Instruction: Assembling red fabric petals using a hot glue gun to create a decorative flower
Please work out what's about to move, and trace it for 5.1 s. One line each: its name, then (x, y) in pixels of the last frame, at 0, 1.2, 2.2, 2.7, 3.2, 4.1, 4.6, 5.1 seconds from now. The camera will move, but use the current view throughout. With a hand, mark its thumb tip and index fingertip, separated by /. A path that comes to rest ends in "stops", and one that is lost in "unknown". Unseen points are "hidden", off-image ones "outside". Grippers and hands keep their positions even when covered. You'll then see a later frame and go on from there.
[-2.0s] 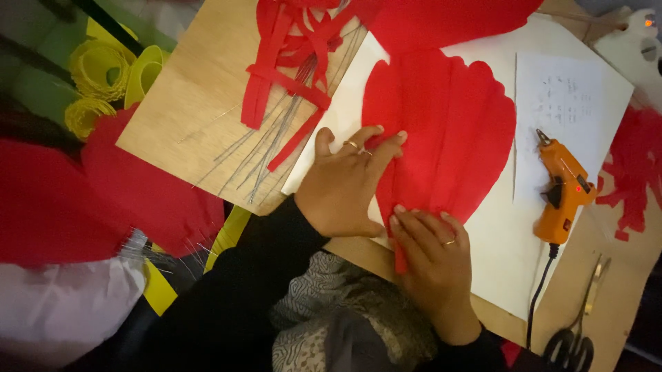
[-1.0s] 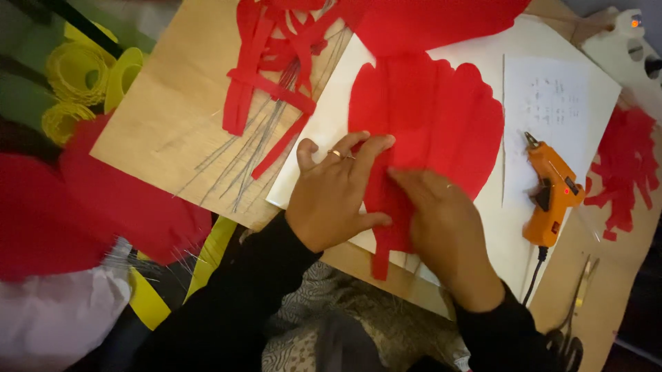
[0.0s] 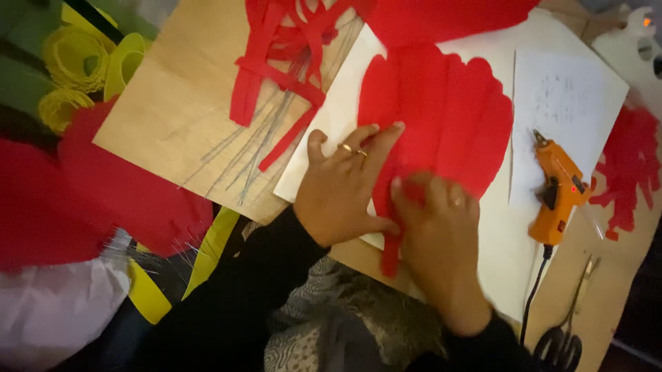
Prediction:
left hand: (397, 235)/(398, 125) (389, 234)/(397, 196) (392, 236)/(398, 196) (398, 291)/(401, 221) (386, 271)/(401, 216) (368, 256)/(393, 224) (364, 251)/(398, 205) (394, 254)/(398, 198)
right hand: (391, 217)/(395, 183) (416, 190)/(404, 150) outside/(655, 154) (435, 264)/(424, 238) (391, 262)/(396, 257) (391, 263)/(388, 261) (369, 277)/(388, 247) (411, 238)/(408, 235)

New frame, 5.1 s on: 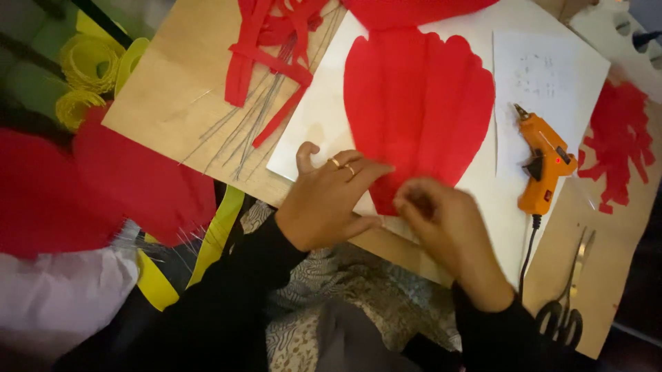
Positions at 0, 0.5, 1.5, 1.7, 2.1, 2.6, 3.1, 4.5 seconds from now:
orange hot glue gun: (547, 157) (547, 157) (572, 160) (573, 164) (590, 153) (649, 186) (481, 230) (434, 226)
narrow red fabric strip: (388, 165) (393, 167) (400, 163) (402, 162) (396, 158) (390, 163) (393, 153) (387, 147)
left hand: (385, 221)/(386, 166) (382, 198)/(393, 180) (390, 203)/(412, 174) (389, 207)/(413, 172) (387, 203)/(401, 165) (391, 217)/(398, 173) (389, 212)/(399, 158) (384, 218)/(385, 149)
right hand: (400, 205)/(397, 203) (476, 152)/(487, 142) (560, 195)/(556, 193) (565, 200)/(550, 176) (566, 190)/(566, 150) (609, 231)/(616, 177) (476, 255)/(453, 229) (440, 250)/(438, 227)

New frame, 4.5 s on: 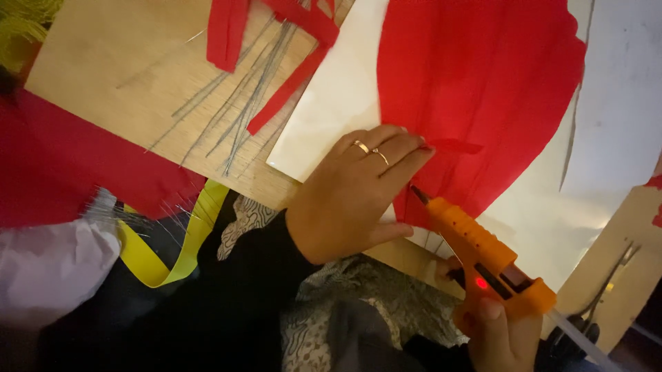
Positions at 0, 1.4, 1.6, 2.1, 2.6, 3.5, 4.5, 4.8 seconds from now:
right hand: (488, 296)/(477, 248) (486, 290)/(453, 263) (488, 282)/(453, 263) (488, 285)/(447, 271) (489, 291)/(456, 263) (491, 295)/(476, 262) (484, 297)/(471, 265) (486, 294)/(472, 256)

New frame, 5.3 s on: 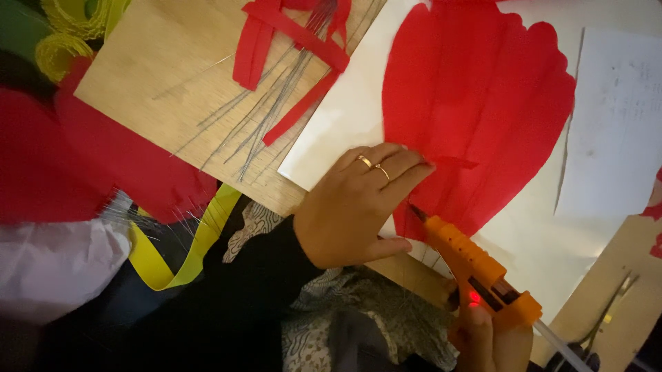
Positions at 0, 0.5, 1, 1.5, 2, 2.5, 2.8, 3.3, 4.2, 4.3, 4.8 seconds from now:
orange hot glue gun: (479, 276) (480, 277) (477, 279) (481, 280) (479, 276) (480, 276) (477, 279) (473, 281) (475, 282) (475, 283) (477, 290)
right hand: (475, 306)/(465, 277) (476, 307)/(464, 274) (476, 312)/(485, 286) (479, 308)/(477, 277) (477, 307)/(461, 291) (476, 304)/(454, 282) (477, 312)/(479, 281) (474, 316)/(475, 295) (470, 314)/(472, 290) (473, 315)/(473, 288) (491, 298)/(471, 286)

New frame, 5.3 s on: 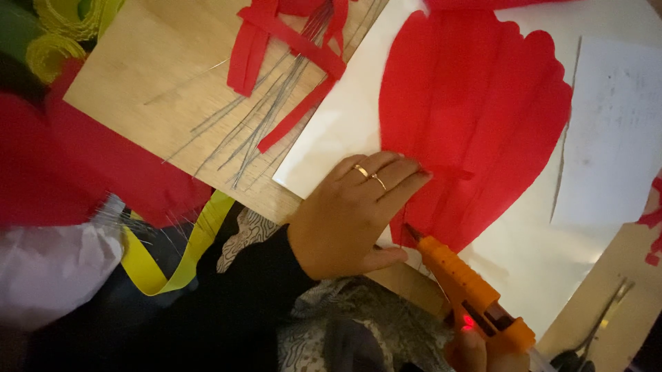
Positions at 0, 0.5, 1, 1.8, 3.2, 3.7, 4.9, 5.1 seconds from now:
orange hot glue gun: (475, 300) (473, 301) (473, 299) (474, 302) (466, 304) (469, 306) (472, 312) (473, 314)
right hand: (468, 329)/(461, 306) (467, 327)/(467, 308) (472, 333)/(483, 307) (469, 327)/(455, 303) (457, 337)/(475, 292) (464, 333)/(461, 302) (465, 342)/(474, 295) (464, 341)/(467, 295)

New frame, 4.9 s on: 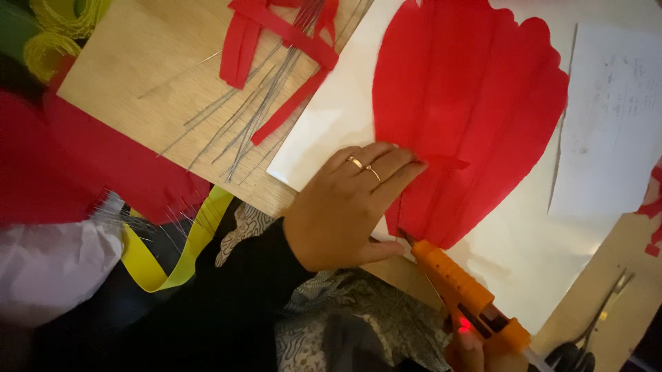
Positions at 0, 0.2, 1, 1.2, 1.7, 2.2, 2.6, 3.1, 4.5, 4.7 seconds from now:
orange hot glue gun: (471, 304) (472, 305) (473, 304) (473, 304) (469, 305) (467, 305) (465, 304) (465, 305) (470, 307) (495, 312)
right hand: (464, 333)/(473, 287) (462, 331)/(465, 286) (468, 327)/(458, 301) (458, 331)/(460, 291) (461, 331)/(449, 302) (463, 333)/(457, 297) (458, 331)/(450, 308) (460, 331)/(455, 302) (461, 329)/(452, 298) (476, 340)/(490, 333)

